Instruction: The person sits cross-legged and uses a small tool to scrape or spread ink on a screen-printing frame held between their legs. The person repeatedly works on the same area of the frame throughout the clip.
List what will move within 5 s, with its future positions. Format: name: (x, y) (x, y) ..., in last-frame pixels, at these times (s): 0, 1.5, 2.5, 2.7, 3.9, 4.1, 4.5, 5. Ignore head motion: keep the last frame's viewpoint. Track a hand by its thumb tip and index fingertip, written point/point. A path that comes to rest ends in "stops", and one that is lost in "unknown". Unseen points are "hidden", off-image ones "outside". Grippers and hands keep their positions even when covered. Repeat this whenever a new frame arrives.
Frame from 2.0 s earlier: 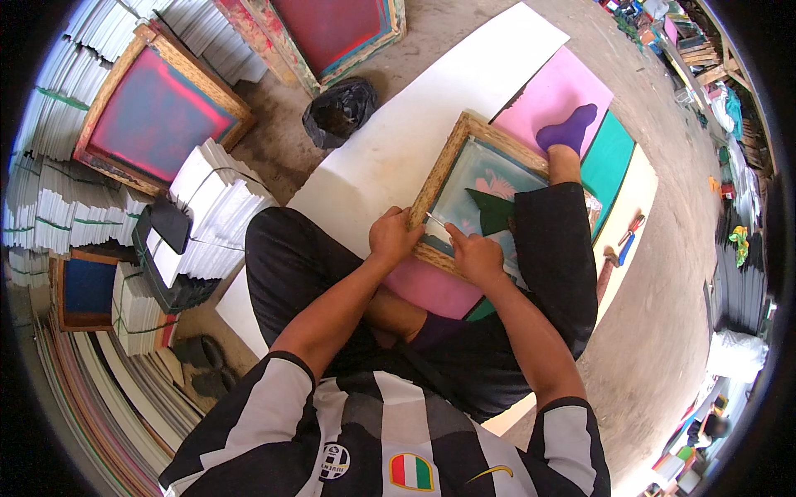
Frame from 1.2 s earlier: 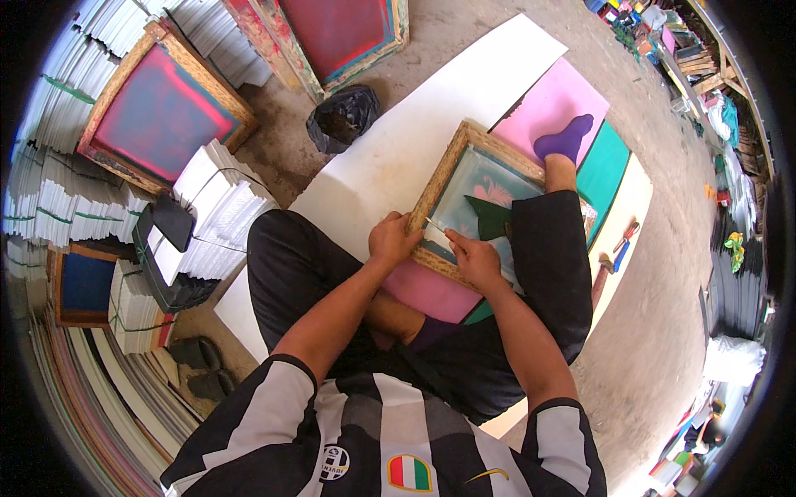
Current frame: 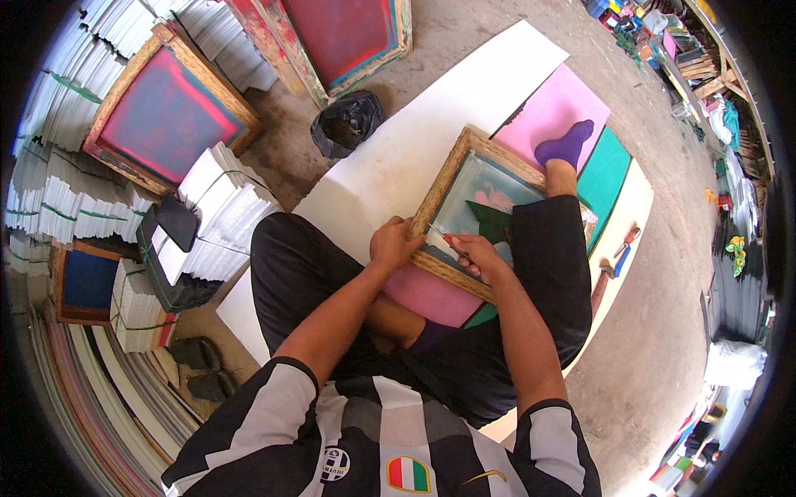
right hand: (452, 241)/(445, 240) (451, 254)/(447, 239) (446, 254)/(441, 241) (447, 258)/(444, 245) (449, 242)/(441, 242) (448, 250)/(444, 238) (446, 259)/(444, 244) (444, 258)/(442, 242)

